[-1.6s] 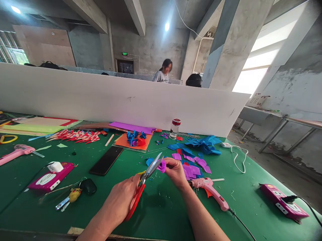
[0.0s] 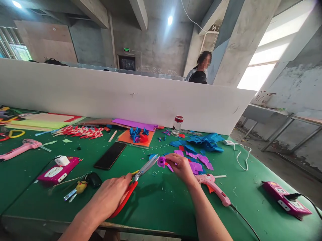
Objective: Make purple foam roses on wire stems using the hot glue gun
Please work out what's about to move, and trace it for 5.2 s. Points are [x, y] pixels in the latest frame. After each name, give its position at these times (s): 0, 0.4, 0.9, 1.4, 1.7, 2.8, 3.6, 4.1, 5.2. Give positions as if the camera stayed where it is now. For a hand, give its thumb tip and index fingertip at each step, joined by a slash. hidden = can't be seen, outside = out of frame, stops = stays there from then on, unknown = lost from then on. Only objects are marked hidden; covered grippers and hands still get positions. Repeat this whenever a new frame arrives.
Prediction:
scissors with red and yellow handles: [136, 177] [138, 177] [139, 177] [138, 177] [139, 177] [138, 176] [134, 171] [125, 173] [125, 173]
purple rose on wire stem: [162, 161] [163, 161] [163, 161] [162, 161] [163, 161] [162, 161] [165, 155] [168, 150] [158, 157]
left hand: [127, 184]/[129, 189] [127, 184]/[130, 190] [127, 184]/[130, 190] [127, 185]/[130, 191] [128, 187]/[130, 192] [127, 185]/[129, 190] [127, 180]/[127, 181] [148, 163]/[149, 161] [157, 156]/[156, 157]
right hand: [167, 160]/[161, 160] [169, 159]/[161, 158] [169, 159]/[162, 158] [169, 159]/[162, 158] [169, 159]/[162, 158] [169, 160]/[162, 158] [168, 158]/[163, 158] [165, 157]/[162, 158] [171, 151]/[164, 149]

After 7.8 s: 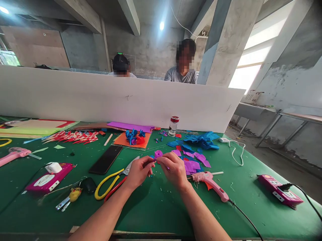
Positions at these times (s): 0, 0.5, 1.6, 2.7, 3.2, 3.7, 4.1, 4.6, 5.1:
purple rose on wire stem: [158, 155] [153, 157] [156, 160] [159, 163] [152, 159] stops
left hand: [155, 162]/[156, 165] [152, 159]/[153, 159] [154, 160]/[155, 161] [155, 163]/[156, 164] [149, 158]/[150, 160] [149, 159]/[151, 160] stops
right hand: [160, 160]/[156, 160] [167, 154]/[165, 156] [160, 156]/[158, 160] [166, 152]/[161, 153] [162, 153]/[158, 161] [159, 156]/[156, 158] [159, 155]/[156, 159] [159, 156]/[157, 159] [159, 155]/[159, 160]

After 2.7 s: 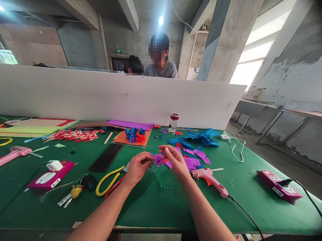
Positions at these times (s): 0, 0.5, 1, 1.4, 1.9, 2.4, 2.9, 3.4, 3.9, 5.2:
purple rose on wire stem: [158, 160] [152, 156] [154, 157] [154, 157] [154, 158] [152, 156] [153, 155] [151, 155] [155, 157] [146, 152]
left hand: [155, 160]/[156, 161] [149, 155]/[150, 157] [149, 156]/[151, 157] [151, 157]/[152, 158] [152, 158]/[153, 159] [150, 157]/[151, 157] [151, 157]/[151, 158] [155, 158]/[154, 158] [154, 160]/[155, 160] [151, 163]/[147, 163]
right hand: [166, 149]/[160, 150] [162, 150]/[158, 158] [158, 153]/[156, 155] [159, 152]/[156, 156] [159, 153]/[157, 156] [158, 152]/[158, 157] [161, 151]/[161, 158] [158, 153]/[153, 157] [163, 151]/[155, 149] [161, 153]/[160, 158]

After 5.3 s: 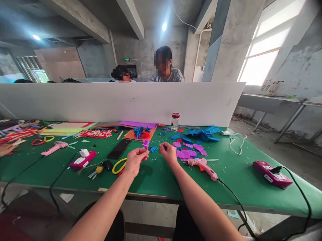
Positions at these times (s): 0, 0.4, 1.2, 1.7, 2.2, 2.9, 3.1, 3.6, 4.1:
purple rose on wire stem: [145, 144] [155, 140] [163, 138] [163, 139] [158, 142] [159, 139] [157, 137] [147, 131] [155, 138]
left hand: [151, 151]/[147, 152] [158, 148]/[154, 149] [161, 146]/[161, 145] [163, 146]/[162, 147] [162, 143]/[161, 144] [162, 143]/[161, 144] [161, 142]/[159, 143] [154, 137]/[152, 138] [160, 144]/[158, 144]
right hand: [160, 145]/[159, 148] [158, 144]/[159, 141] [163, 141]/[169, 135] [164, 139]/[170, 134] [169, 142]/[168, 141] [166, 145]/[164, 141] [163, 148]/[162, 142] [165, 154]/[165, 158] [160, 150]/[160, 153]

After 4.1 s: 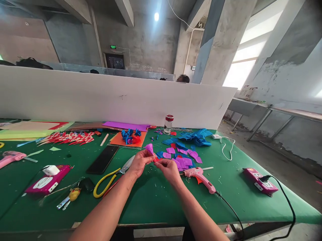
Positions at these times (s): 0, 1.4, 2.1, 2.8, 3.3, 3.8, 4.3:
purple rose on wire stem: [149, 149] [148, 147] [156, 149] [158, 151] [159, 149] stops

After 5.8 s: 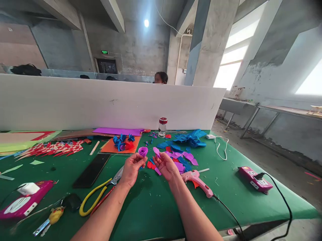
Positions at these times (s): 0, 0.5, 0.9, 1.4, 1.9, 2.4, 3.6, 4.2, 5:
purple rose on wire stem: [143, 152] [144, 150] [150, 154] [150, 153] [153, 155] [143, 149] [146, 152] [149, 153] [149, 154]
purple petal: [156, 151] [158, 165] [160, 164] [154, 155] [156, 159] [152, 160] [156, 151] [156, 151] [151, 151]
left hand: [147, 158]/[144, 160] [150, 159]/[146, 160] [153, 163]/[149, 164] [151, 160]/[148, 161] [151, 162]/[149, 163] [147, 157]/[144, 157] [152, 160]/[147, 161] stops
right hand: [160, 153]/[163, 154] [159, 156]/[160, 157] [161, 158]/[163, 148] [163, 152]/[163, 151] [156, 157]/[156, 159] [158, 157]/[156, 161] [155, 154]/[154, 157] [155, 155]/[153, 159] [154, 161]/[151, 158]

